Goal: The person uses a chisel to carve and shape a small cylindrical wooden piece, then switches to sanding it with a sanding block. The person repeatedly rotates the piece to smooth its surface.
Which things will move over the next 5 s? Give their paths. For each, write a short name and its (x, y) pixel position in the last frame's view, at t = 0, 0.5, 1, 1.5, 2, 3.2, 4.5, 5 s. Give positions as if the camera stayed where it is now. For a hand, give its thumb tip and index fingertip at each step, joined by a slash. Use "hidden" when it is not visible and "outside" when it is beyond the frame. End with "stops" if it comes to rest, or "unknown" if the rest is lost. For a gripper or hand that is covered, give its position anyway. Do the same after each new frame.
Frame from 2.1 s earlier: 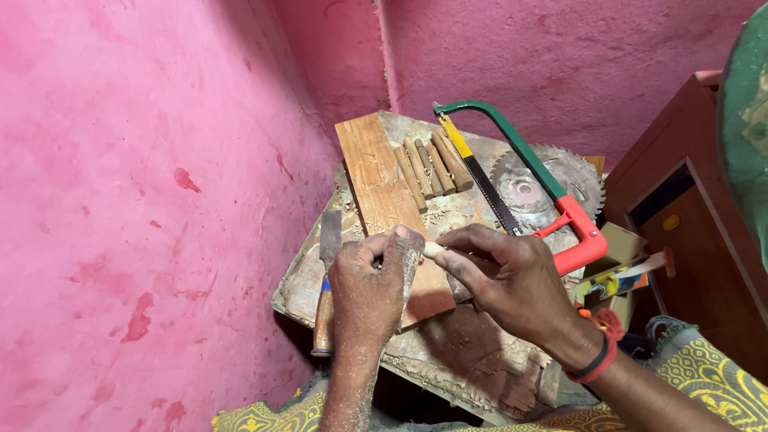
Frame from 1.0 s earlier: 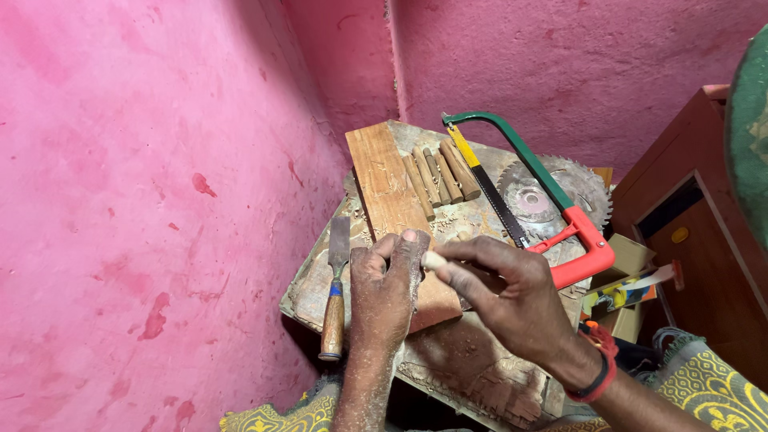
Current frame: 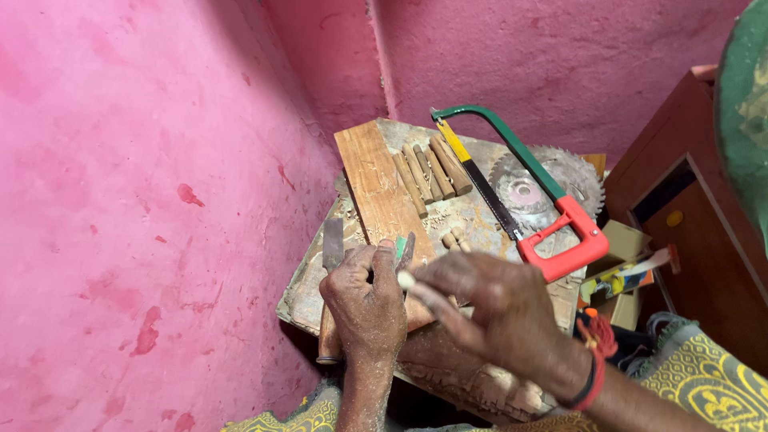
pale cylindrical wooden peg: (415, 286) (414, 291) (417, 288) (440, 263) (411, 273) (377, 295) (380, 271) (379, 270)
folded brown sandpaper strip: (406, 257) (396, 262) (403, 261) (431, 261) (371, 235) (422, 237) (436, 248) (447, 254)
left hand: (385, 245)/(391, 258) (358, 236)/(395, 268) (357, 238)/(393, 268) (427, 242)/(435, 269) (347, 228)/(368, 239) (405, 236)/(406, 240) (423, 260)/(430, 243) (424, 258)/(428, 251)
right hand: (418, 286)/(414, 269) (423, 290)/(421, 274) (422, 281)/(424, 270) (438, 269)/(439, 256) (655, 138)/(530, 128) (458, 247)/(460, 244) (470, 229)/(452, 224) (458, 254)/(440, 250)

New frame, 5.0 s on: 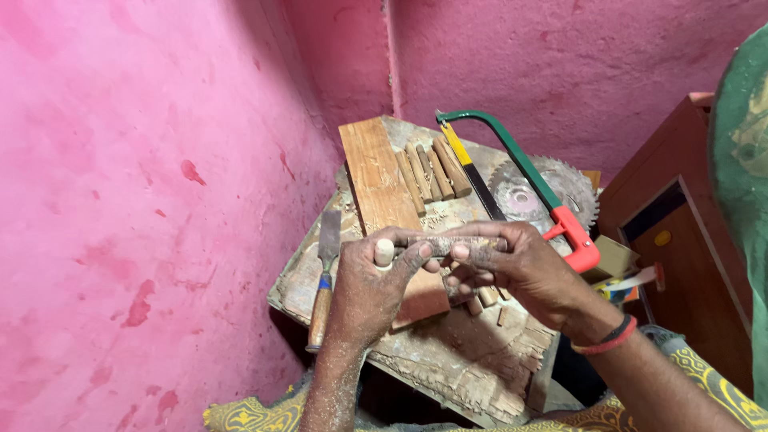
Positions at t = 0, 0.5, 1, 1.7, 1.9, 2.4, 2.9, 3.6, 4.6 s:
pale cylindrical wooden peg: (383, 257) (385, 261) (399, 312) (424, 247) (414, 252) (412, 249) (416, 243) (446, 254) (443, 242)
folded brown sandpaper strip: (450, 246) (449, 254) (454, 244) (453, 231) (449, 236) (451, 237) (457, 238) (471, 231) (469, 237)
left hand: (427, 247)/(431, 242) (431, 259)/(437, 251) (399, 241)/(406, 246) (435, 240)/(427, 231) (430, 240)/(423, 230) (434, 244)/(428, 230) (438, 240)/(431, 226) (451, 242)/(447, 231) (450, 237)/(444, 216)
right hand: (461, 247)/(443, 243) (483, 252)/(449, 215) (459, 247)/(440, 226) (454, 240)/(440, 216) (451, 251)/(436, 218) (461, 259)/(442, 211) (461, 248)/(445, 213) (467, 243)/(451, 210) (467, 254)/(451, 206)

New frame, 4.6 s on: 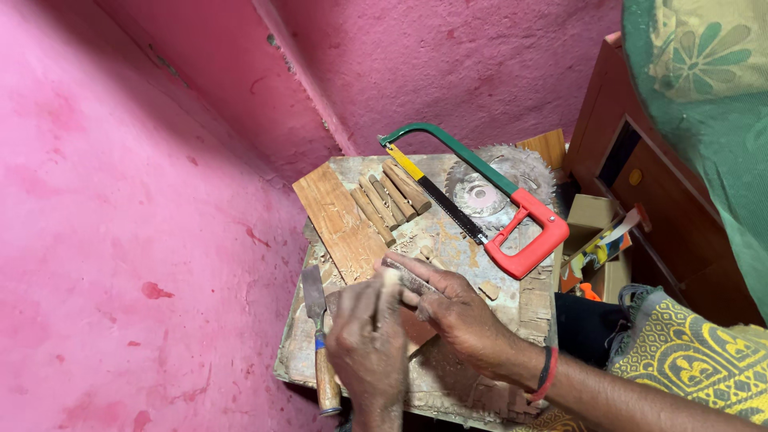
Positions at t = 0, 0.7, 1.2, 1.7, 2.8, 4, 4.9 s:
pale cylindrical wooden peg: (385, 295) (376, 290) (379, 290) (394, 296) (380, 287) (379, 292) (368, 289)
folded brown sandpaper strip: (410, 278) (409, 283) (410, 278) (416, 272) (396, 280) (391, 286) (395, 290)
left hand: (389, 289)/(379, 269) (389, 286)/(382, 275) (392, 286)/(385, 273) (403, 291)/(389, 270) (378, 288)/(375, 279) (373, 291)/(374, 287) (379, 291)/(379, 289)
right hand: (412, 297)/(386, 253) (408, 296)/(390, 257) (416, 295)/(392, 256) (417, 293)/(392, 254) (400, 306)/(381, 253) (406, 315)/(373, 262) (404, 310)/(379, 260)

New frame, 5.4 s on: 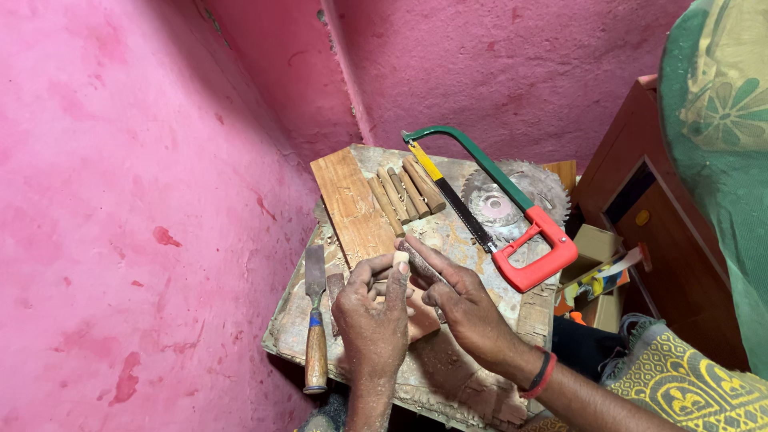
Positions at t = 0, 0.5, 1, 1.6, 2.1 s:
pale cylindrical wooden peg: (400, 265) (402, 260) (397, 256) (393, 298) (403, 304)
folded brown sandpaper strip: (421, 264) (423, 261) (423, 266) (432, 249) (426, 260)
left hand: (400, 268)/(394, 259) (405, 263)/(401, 250) (401, 265)/(399, 255) (397, 262)/(397, 249) (407, 265)/(410, 253)
right hand: (432, 290)/(407, 233) (433, 290)/(411, 236) (430, 285)/(409, 240) (441, 268)/(417, 235) (427, 286)/(406, 237)

